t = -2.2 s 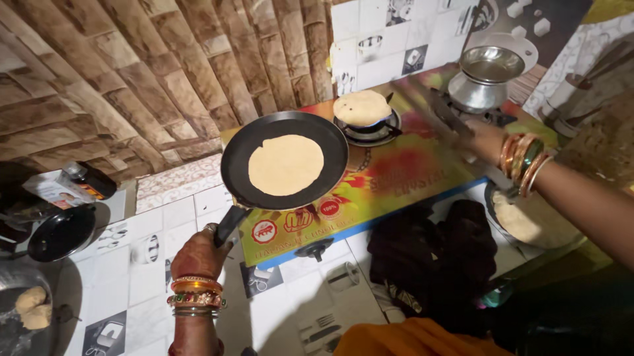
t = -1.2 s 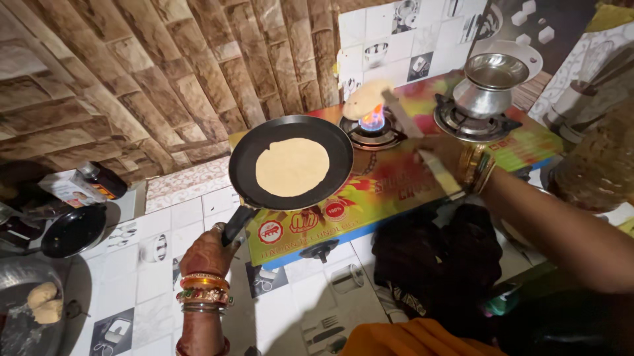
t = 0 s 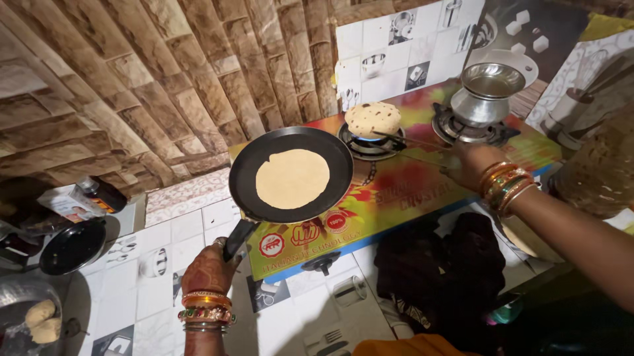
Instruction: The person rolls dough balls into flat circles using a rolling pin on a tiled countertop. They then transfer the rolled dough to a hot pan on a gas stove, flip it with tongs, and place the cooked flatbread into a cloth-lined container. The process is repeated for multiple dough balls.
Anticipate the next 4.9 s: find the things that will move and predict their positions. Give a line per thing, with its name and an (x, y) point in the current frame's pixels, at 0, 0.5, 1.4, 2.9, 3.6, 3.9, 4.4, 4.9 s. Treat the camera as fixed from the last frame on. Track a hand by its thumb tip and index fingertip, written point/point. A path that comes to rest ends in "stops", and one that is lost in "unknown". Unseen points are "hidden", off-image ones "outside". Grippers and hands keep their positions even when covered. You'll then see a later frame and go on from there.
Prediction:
black frying pan: (291, 175) (291, 174) (291, 172) (369, 129) (369, 129) (338, 142) (261, 190) (261, 190)
puffed flatbread: (373, 120) (374, 118) (378, 116) outside outside outside hidden hidden
metal tongs: (428, 150) (430, 144) (448, 152) outside outside outside (293, 263) (101, 313)
dough ball: (46, 330) (46, 330) (46, 330) (46, 330) (46, 330) (46, 330) (46, 330) (19, 337)
left hand: (240, 255)/(227, 247) (241, 255)/(224, 244) (241, 255)/(223, 241) (310, 176)/(297, 172) (309, 173)/(299, 154) (280, 202)/(268, 181) (162, 295)/(137, 270) outside/(14, 350)
right hand: (445, 171)/(452, 151) (443, 157)/(441, 145) (454, 151)/(442, 159) outside outside outside (397, 253)/(399, 233) (284, 273)/(284, 254)

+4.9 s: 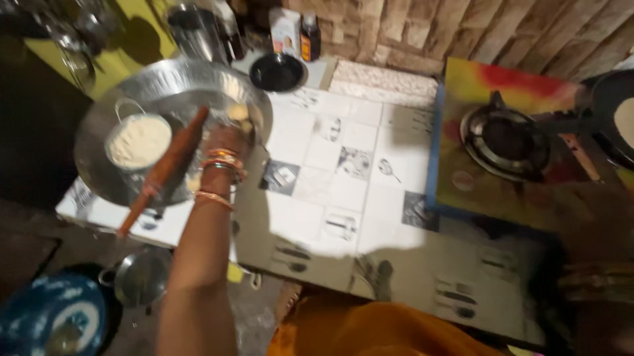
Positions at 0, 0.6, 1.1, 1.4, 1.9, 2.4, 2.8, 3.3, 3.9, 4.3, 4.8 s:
dough ball: (244, 127) (332, 218) hidden hidden hidden (339, 217) (336, 213) (332, 207) (328, 217) (327, 206) (319, 215)
left hand: (238, 141)/(235, 134) (326, 224)/(329, 203) (295, 232)/(290, 204) (295, 232)/(288, 204) (289, 227)/(279, 203) (288, 224)/(278, 205) (288, 223)/(281, 206) stops
right hand: (533, 231)/(539, 213) (343, 210)/(338, 202) (308, 201)/(307, 183) (339, 217)/(324, 189) (323, 198)/(328, 181) (327, 191)/(332, 171) (298, 210)/(301, 183) (329, 215)/(331, 199) (324, 220)/(325, 204) (321, 218)/(328, 202) (321, 235)/(325, 208)

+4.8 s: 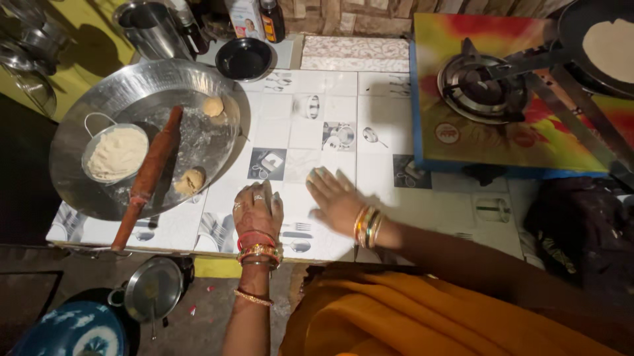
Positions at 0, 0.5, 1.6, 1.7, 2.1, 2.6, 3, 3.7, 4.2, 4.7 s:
dough ball: (307, 188) (299, 198) (119, 157) (115, 154) (125, 154) (125, 152) (124, 147) (125, 149) (189, 117) (310, 178)
wooden rolling pin: (151, 173) (151, 173) (151, 173) (151, 173) (150, 169) (159, 163) (186, 152) (240, 160) (309, 164) (363, 167)
left hand: (276, 198)/(265, 184) (272, 202)/(263, 190) (119, 156)/(110, 157) (121, 157)/(111, 157) (122, 152)/(114, 151) (129, 147)/(121, 145) (127, 146)/(118, 136) (133, 150)/(130, 143) (178, 116)/(181, 114) (318, 202)/(305, 161)
right hand: (313, 206)/(311, 180) (298, 197)/(300, 182) (293, 174)/(289, 181) (239, 175)/(236, 167) (132, 181)/(140, 187) (156, 168)/(161, 172) (190, 158)/(193, 163) (244, 165)/(236, 166) (314, 172)/(298, 174) (375, 189)/(362, 176)

